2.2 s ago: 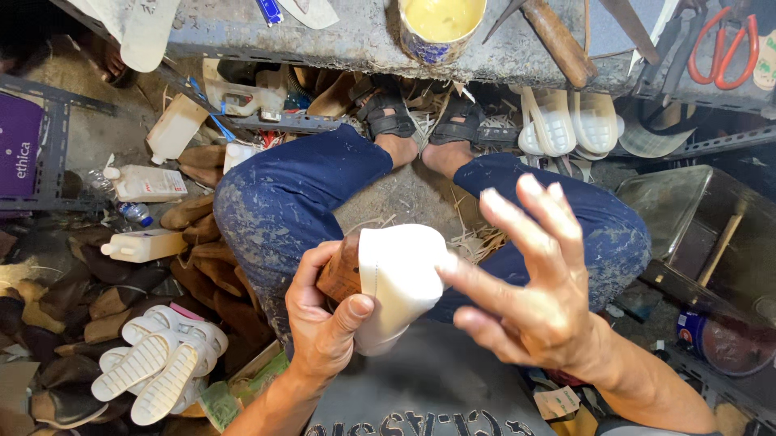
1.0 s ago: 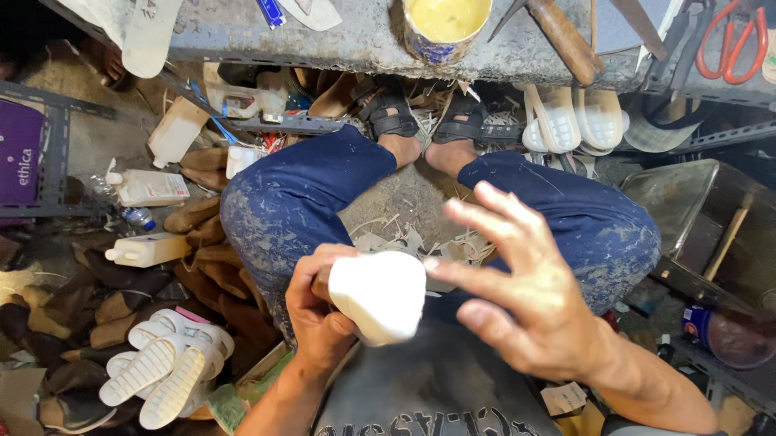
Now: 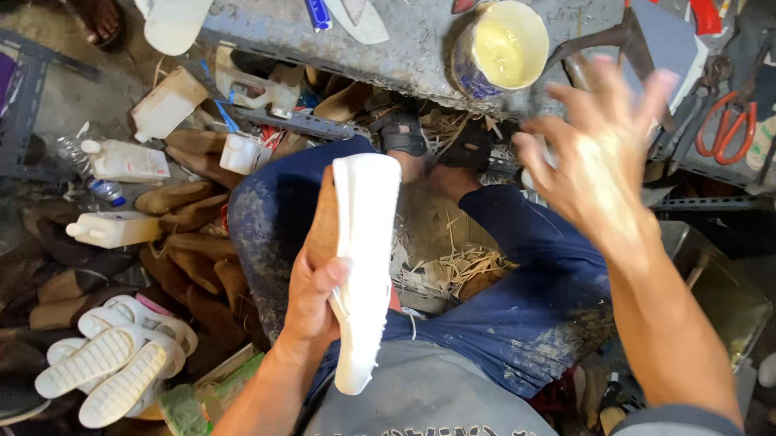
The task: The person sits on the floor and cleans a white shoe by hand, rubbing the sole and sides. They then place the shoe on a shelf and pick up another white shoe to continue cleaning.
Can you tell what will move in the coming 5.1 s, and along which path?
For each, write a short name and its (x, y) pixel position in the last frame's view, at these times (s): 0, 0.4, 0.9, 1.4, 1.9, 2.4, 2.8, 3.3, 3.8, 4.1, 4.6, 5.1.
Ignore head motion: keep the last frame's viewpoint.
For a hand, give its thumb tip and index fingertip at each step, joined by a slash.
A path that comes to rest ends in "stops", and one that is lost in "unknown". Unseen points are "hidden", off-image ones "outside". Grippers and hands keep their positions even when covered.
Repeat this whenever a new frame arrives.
white shoe on a wooden last: (361, 266) (420, 317) (433, 332) (428, 324) (427, 327) (428, 327) (426, 326) (429, 325) (427, 328) (413, 320) (366, 279) (362, 259)
left hand: (350, 271)/(362, 225) (407, 336)/(412, 253) (424, 351)/(424, 274) (423, 345)/(412, 253) (420, 348)/(417, 259) (421, 347)/(417, 259) (419, 350)/(417, 257) (422, 354)/(414, 256) (421, 369)/(406, 252) (397, 345)/(392, 236) (336, 262)/(387, 240) (342, 256)/(363, 215)
right hand: (523, 145)/(541, 117) (457, 348)/(454, 284) (493, 383)/(465, 328) (516, 412)/(476, 349) (492, 380)/(457, 332) (489, 395)/(452, 343) (490, 393)/(456, 338) (509, 351)/(475, 298) (540, 339)/(500, 278) (534, 284)/(496, 240) (476, 120)/(498, 36) (516, 114)/(545, 70)

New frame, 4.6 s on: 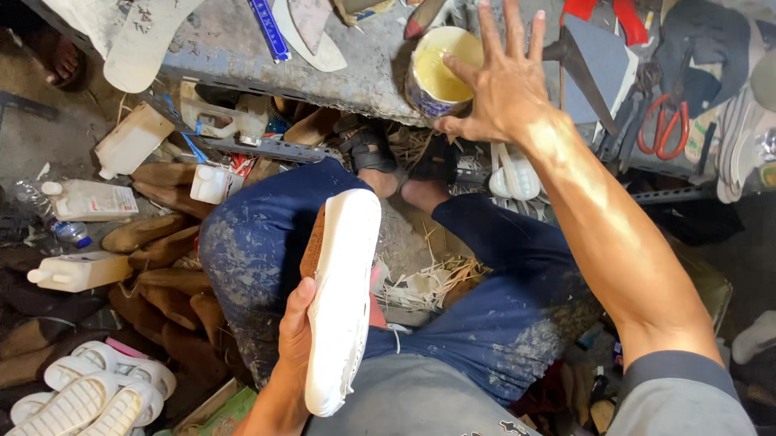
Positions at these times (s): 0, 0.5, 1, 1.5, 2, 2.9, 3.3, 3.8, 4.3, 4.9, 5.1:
white shoe on a wooden last: (341, 298) (334, 278) (392, 323) (417, 331) (410, 331) (410, 325) (409, 327) (405, 319) (397, 315) (393, 311) (390, 310)
left hand: (308, 284)/(359, 257) (313, 277)/(332, 235) (372, 336)/(372, 273) (397, 357)/(393, 283) (391, 358)/(388, 280) (391, 348)/(387, 272) (392, 344)/(387, 274) (389, 327)/(381, 269) (380, 308)/(372, 266) (375, 296)/(366, 267) (373, 291)/(363, 265)
right hand: (435, 135)/(446, 57) (467, 127)/(488, 85) (457, 396)/(447, 329) (477, 409)/(451, 356) (471, 381)/(451, 331) (455, 428)/(441, 378) (456, 432)/(429, 385) (455, 429)/(427, 388) (457, 395)/(431, 343) (451, 404)/(426, 356) outside/(422, 419)

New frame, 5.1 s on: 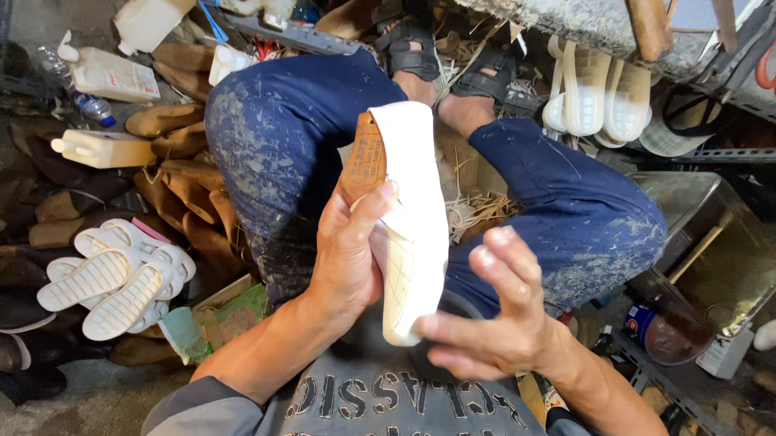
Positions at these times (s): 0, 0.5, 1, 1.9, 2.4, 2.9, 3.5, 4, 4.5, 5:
white shoe on a wooden last: (406, 222) (404, 221) (401, 224) (397, 221) (391, 211) (408, 225) (417, 239) stops
left hand: (389, 197)/(383, 168) (386, 190)/(379, 173) (384, 190)/(378, 175) (379, 185)/(377, 184) (372, 179)/(370, 186) (384, 187)/(380, 187) (393, 201)/(389, 204) (392, 203)/(390, 210) stops
right hand: (440, 363)/(423, 337) (439, 347)/(426, 327) (433, 334)/(422, 297) (513, 26)/outside outside (430, 307)/(421, 259) (446, 309)/(436, 264) (444, 313)/(434, 268) (433, 304)/(423, 299) (428, 301)/(426, 296)

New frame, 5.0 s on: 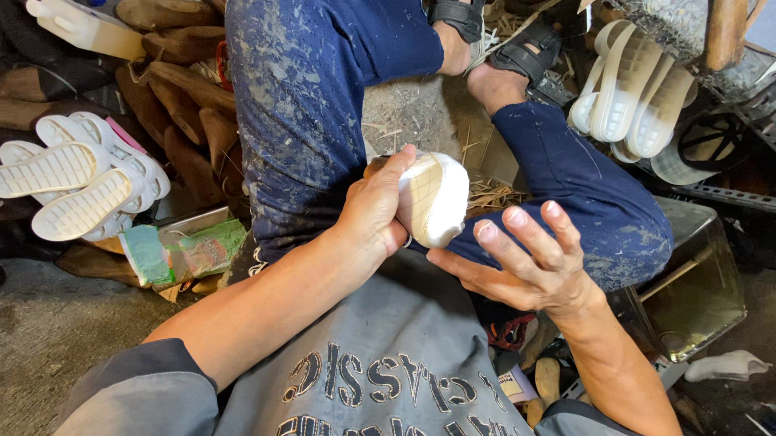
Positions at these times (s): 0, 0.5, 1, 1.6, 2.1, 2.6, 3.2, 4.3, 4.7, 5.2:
white shoe on a wooden last: (432, 199) (433, 202) (436, 198) (431, 187) (436, 176) (432, 176) (439, 179) (437, 183) (433, 169) (439, 189)
left hand: (413, 154)/(406, 165) (417, 159)/(408, 159) (419, 152)/(414, 149) (419, 146)/(416, 130) (425, 148)/(418, 111) (423, 152)/(414, 103) (431, 172)/(427, 99) (433, 169)/(426, 107) (418, 122)/(434, 112) (436, 144)/(426, 153)
right hand: (434, 266)/(440, 258) (464, 305)/(455, 257) (466, 324)/(451, 273) (472, 330)/(458, 271) (475, 331)/(453, 273) (481, 315)/(464, 257) (498, 280)/(477, 222) (469, 328)/(448, 326) (504, 213)/(507, 156) (579, 229)/(658, 182)

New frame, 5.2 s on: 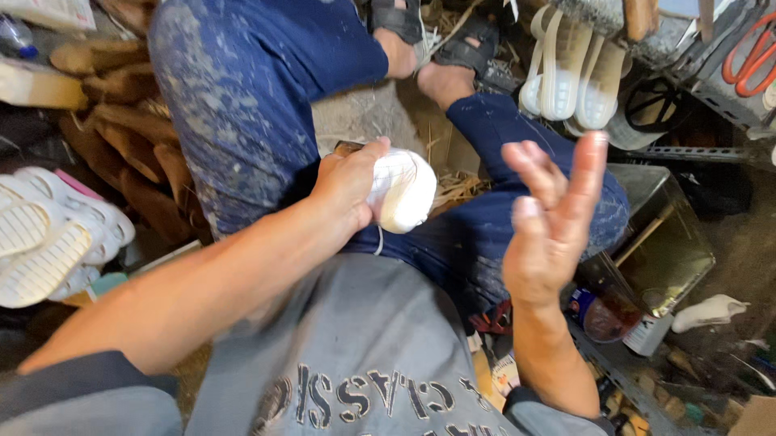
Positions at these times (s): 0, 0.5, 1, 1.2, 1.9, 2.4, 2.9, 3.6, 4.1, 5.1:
white shoe on a wooden last: (400, 189) (412, 204) (404, 178) (414, 164) (407, 196) (410, 198) (404, 198) (403, 201) (377, 186) (344, 111)
left hand: (389, 145)/(381, 155) (405, 158)/(396, 170) (400, 135)/(393, 156) (398, 110)/(399, 120) (395, 148)/(385, 170) (389, 154)/(384, 170) (384, 157)/(382, 173) (383, 160)/(380, 173) (368, 136)/(388, 132) (299, 73)/(381, 93)
right hand: (531, 210)/(596, 154) (466, 223)/(494, 170) (482, 245)/(484, 212) (474, 205)/(473, 156) (424, 248)/(432, 208) (424, 262)/(421, 229) (418, 264)/(410, 239) (421, 277)/(413, 242) (575, 116)/(649, 59) outside

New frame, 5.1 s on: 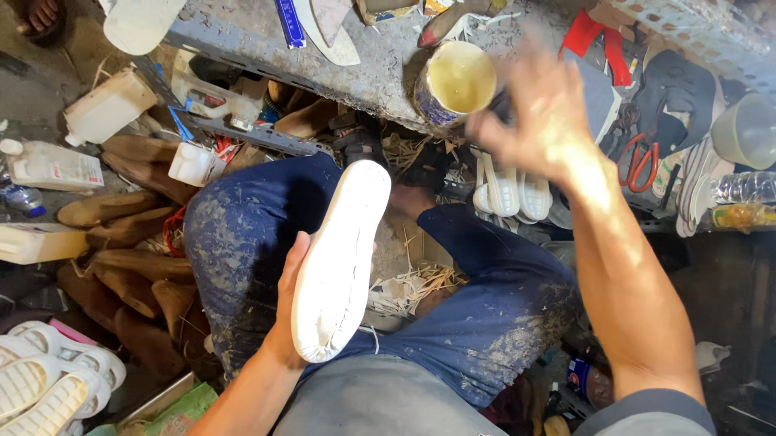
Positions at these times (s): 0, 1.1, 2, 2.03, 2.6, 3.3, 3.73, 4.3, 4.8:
white shoe on a wooden last: (341, 260) (365, 287) (360, 274) (358, 271) (334, 269) (344, 274) (369, 311) (377, 287) (363, 273)
left hand: (306, 241)/(367, 240) (332, 270)/(390, 265) (330, 247)/(386, 246) (327, 244)/(384, 246) (302, 248)/(366, 252) (300, 265)/(366, 255) (335, 301)/(381, 269) (352, 263)/(394, 267) (338, 242)/(389, 256)
right hand: (480, 126)/(503, 86) (396, 382)/(382, 311) (386, 376)/(353, 312) (383, 387)/(347, 327) (452, 150)/(468, 87) (482, 219)/(479, 172) (405, 351)/(382, 298) (387, 412)/(351, 360) (447, 365)/(400, 332)

